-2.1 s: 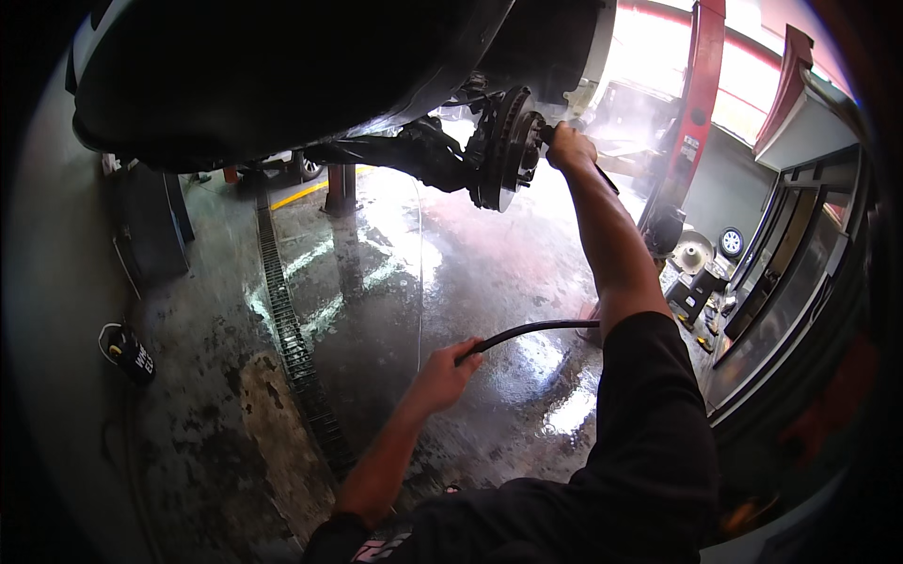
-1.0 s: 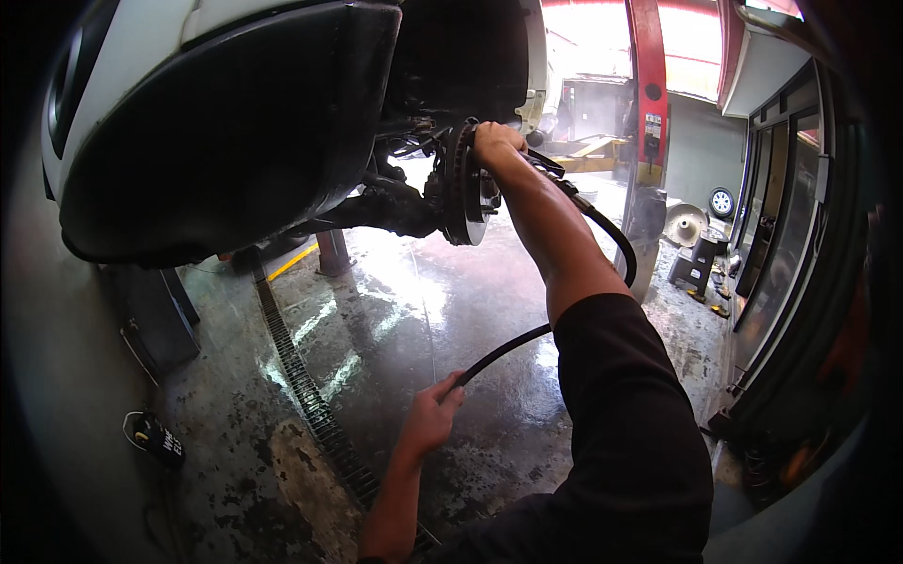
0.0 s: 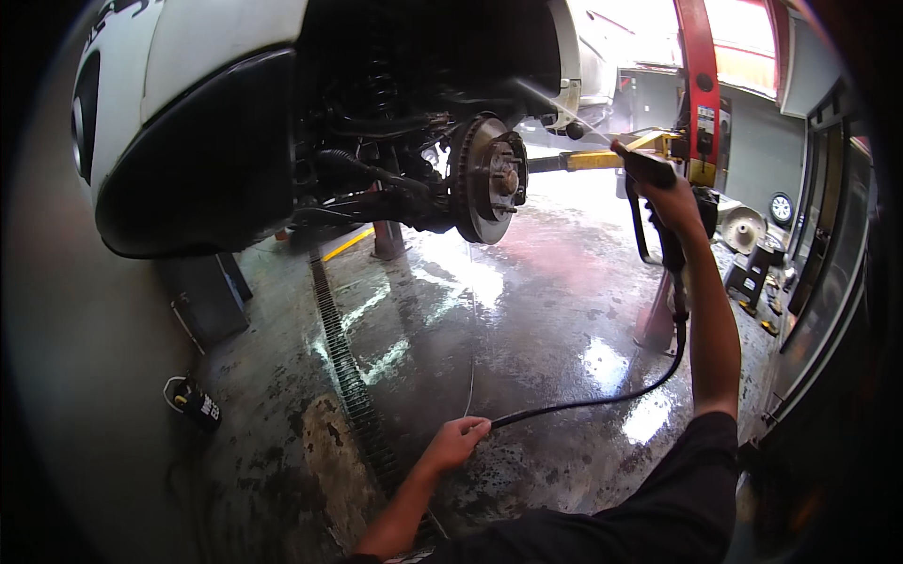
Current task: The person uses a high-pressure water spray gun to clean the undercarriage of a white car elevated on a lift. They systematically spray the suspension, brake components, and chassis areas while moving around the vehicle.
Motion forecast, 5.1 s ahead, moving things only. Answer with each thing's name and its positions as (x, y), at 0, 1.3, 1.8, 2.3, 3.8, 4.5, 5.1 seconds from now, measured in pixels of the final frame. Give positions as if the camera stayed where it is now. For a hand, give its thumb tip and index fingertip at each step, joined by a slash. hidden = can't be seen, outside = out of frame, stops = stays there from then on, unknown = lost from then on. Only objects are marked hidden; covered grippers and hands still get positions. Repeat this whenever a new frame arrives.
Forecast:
black spray gun with red nozzle: (655, 190) (784, 356) (770, 314) (773, 303) stops
black pressure hose: (578, 405) (698, 497) (724, 441) (741, 397) (736, 406) (738, 396) (721, 407)
left hand: (489, 424)/(488, 421) (635, 512)/(621, 522) (674, 457)/(665, 472) (706, 418)/(698, 433) (706, 417)/(696, 432) (706, 414)/(696, 430) (695, 417)/(684, 435)
right hand: (636, 186)/(643, 184) (783, 368)/(777, 359) (776, 323)/(766, 314) (783, 317)/(768, 298) (777, 319)/(765, 301) (768, 317)/(766, 298) (775, 315)/(757, 303)

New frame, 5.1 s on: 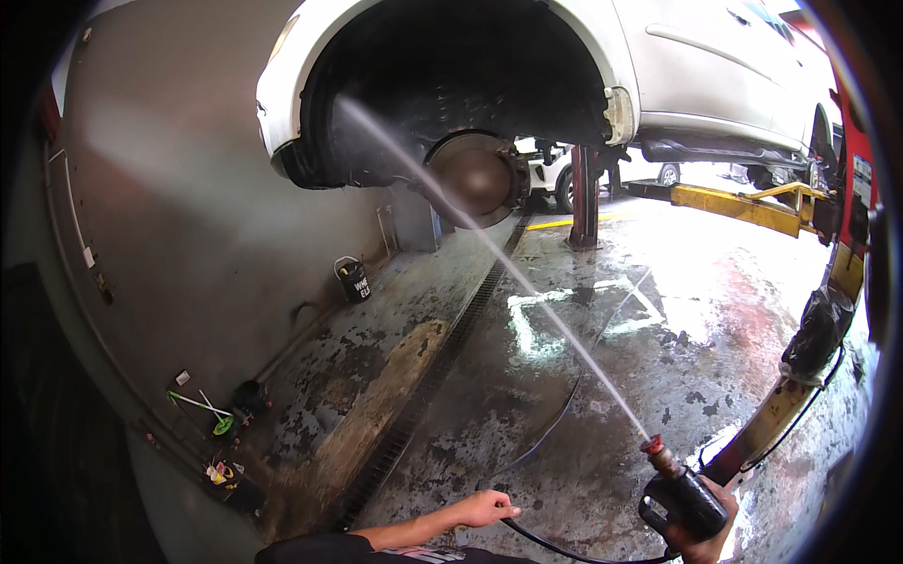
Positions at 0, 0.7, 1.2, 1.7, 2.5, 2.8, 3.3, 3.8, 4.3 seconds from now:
black spray gun with red nozzle: (687, 503) (704, 505) (709, 510) (693, 517) (684, 379) (683, 342) (687, 355) (689, 339) (670, 308)
black pressure hose: (564, 553) (544, 534) (548, 539) (539, 546) (561, 530) (571, 507) (658, 444) (676, 399) (668, 361)
left hand: (520, 511)/(504, 515) (489, 484)/(476, 489) (492, 487)/(479, 492) (489, 493)/(475, 496) (505, 496)/(488, 502) (523, 484)/(505, 495) (631, 443)/(622, 460) (658, 397)/(651, 410) (666, 361)/(662, 372)
right hand: (667, 526)/(688, 483) (684, 523)/(702, 484) (693, 523)/(710, 490) (671, 535)/(694, 502) (703, 383)/(672, 383) (700, 348)/(671, 342) (696, 358)/(678, 359) (700, 339)/(681, 341) (680, 306)/(662, 309)

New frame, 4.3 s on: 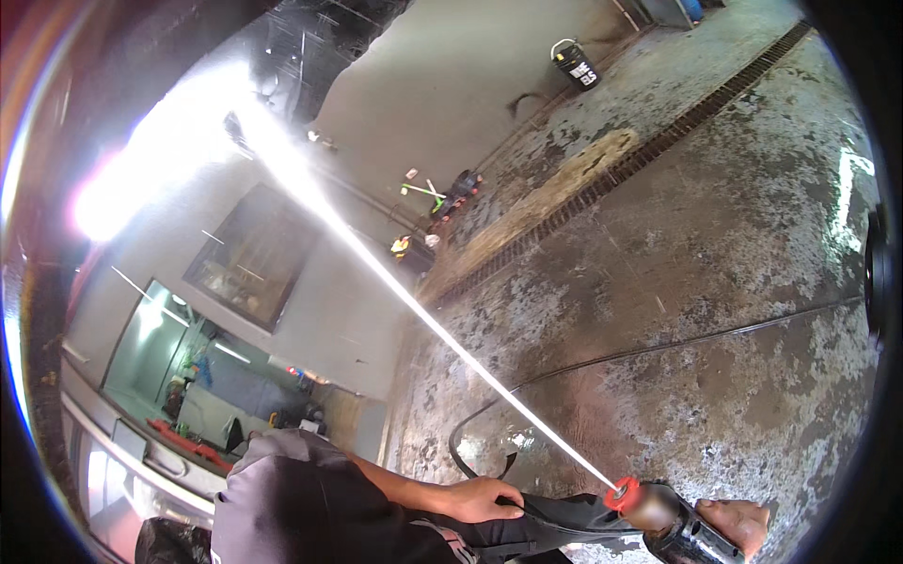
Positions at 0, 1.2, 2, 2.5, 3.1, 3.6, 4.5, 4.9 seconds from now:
black spray gun with red nozzle: (684, 534) (793, 331) (833, 288) (831, 311) hidden hidden hidden hidden
black pressure hose: (567, 529) (681, 470) (743, 434) (758, 445) (799, 386) (786, 405) (824, 384) (820, 389)
left hand: (519, 515)/(519, 507) (598, 480)/(589, 489) (676, 460)/(663, 468) (690, 455)/(674, 464) (728, 381)/(715, 399) (703, 404)/(691, 420) (749, 382)/(736, 397) (747, 385)/(735, 401)
right hand: outside/(708, 499) (798, 371)/(781, 322) (835, 319)/(823, 271) (833, 352)/(820, 278) unknown

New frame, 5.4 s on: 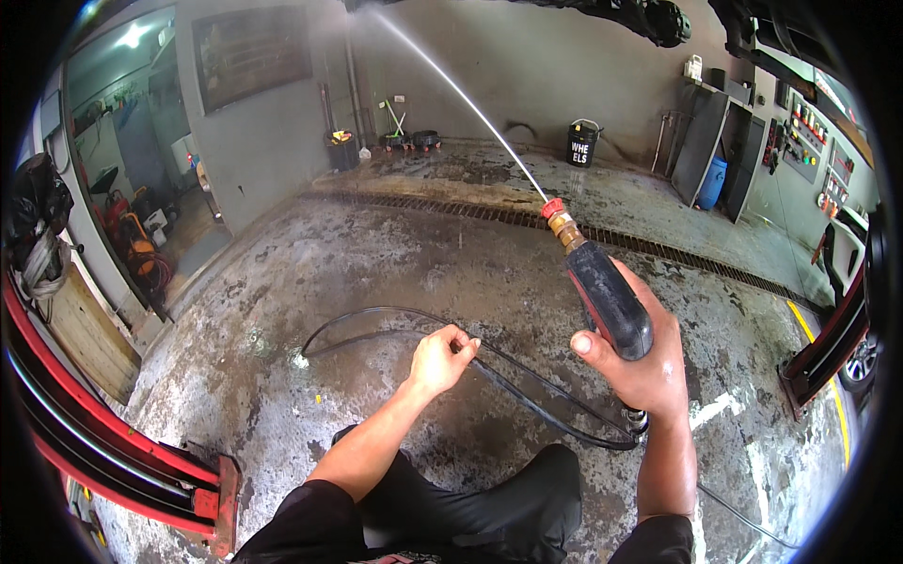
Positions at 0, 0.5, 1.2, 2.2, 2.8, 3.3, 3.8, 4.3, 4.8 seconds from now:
black spray gun with red nozzle: (607, 298) (624, 315) (653, 347) (663, 361) (671, 394) (696, 418) (731, 442) (741, 432) (806, 349)
black pressure hose: (536, 409) (537, 419) (533, 425) (513, 423) (523, 429) (514, 442) (573, 462) (626, 441) (590, 452)
left hand: (476, 343)/(462, 349) (480, 348)/(465, 354) (487, 351)/(470, 354) (474, 343)/(460, 349) (485, 351)/(470, 354) (477, 363)/(463, 364) (545, 393)/(529, 386) (615, 399)/(596, 395) (581, 439)/(537, 435)
right hand: (568, 341)/(606, 265) (587, 353)/(629, 281) (628, 374)/(659, 323) (646, 369)/(648, 363) (651, 410)/(659, 394) (682, 422)/(683, 411) (714, 452)/(719, 438) (723, 441)/(743, 417) (811, 348)/(797, 344)

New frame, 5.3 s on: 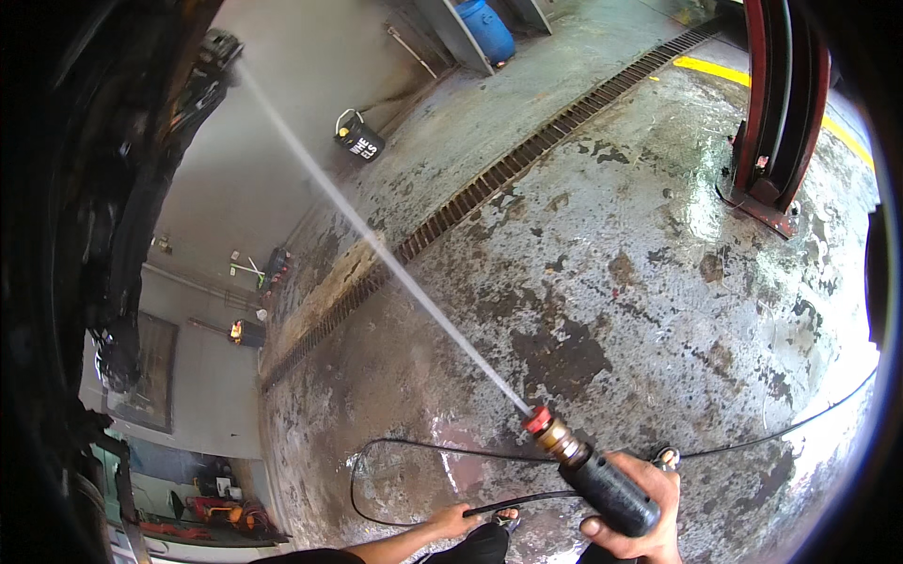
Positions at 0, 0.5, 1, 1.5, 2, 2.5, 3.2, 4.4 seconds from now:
black spray gun with red nozzle: (607, 489) (667, 307) (655, 227) (682, 224) (700, 215) (712, 220) (722, 224) (726, 230)
black pressure hose: (522, 499) (568, 440) (588, 350) (632, 295) (639, 286) (650, 283) (656, 284) (659, 284)
left hand: (484, 520)/(471, 516) (532, 459)/(531, 482) (578, 372)/(566, 372) (600, 333)/(586, 324) (599, 328)/(586, 313) (606, 325)/(595, 308) (611, 324)/(601, 307) (612, 323)/(604, 304)
right hand: (578, 533)/(610, 459) (657, 361)/(657, 271) (656, 266)/(651, 210) (678, 254)/(674, 209) (693, 252)/(688, 207) (704, 257)/(700, 208) (713, 264)/(711, 218) (718, 271)/(716, 220)

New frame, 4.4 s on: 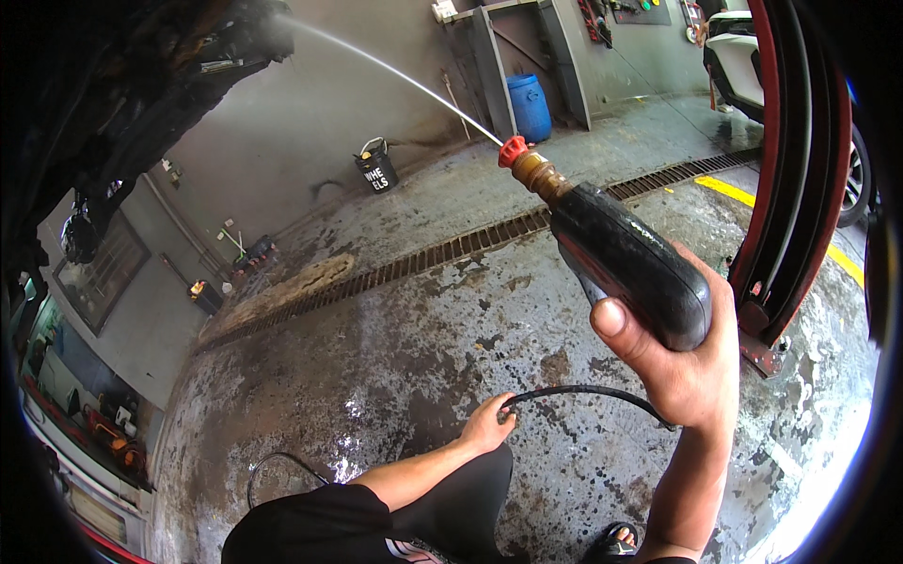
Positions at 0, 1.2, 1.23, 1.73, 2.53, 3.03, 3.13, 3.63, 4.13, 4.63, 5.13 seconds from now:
black spray gun with red nozzle: (625, 261) (617, 286) (615, 277) (611, 276) (579, 281) (563, 286) (559, 287) (569, 282) (578, 280) (578, 280) (567, 286)
black pressure hose: (586, 389) (558, 392) (558, 387) (561, 388) stops
right hand: (586, 316)/(620, 254) (588, 346)/(603, 256) (590, 346)/(602, 255) (584, 343)/(600, 258) (534, 346)/(581, 254) (517, 349)/(571, 255) (515, 346)/(568, 258) (525, 335)/(574, 253) (532, 333)/(583, 247) (530, 333)/(583, 248) (522, 339)/(571, 257)

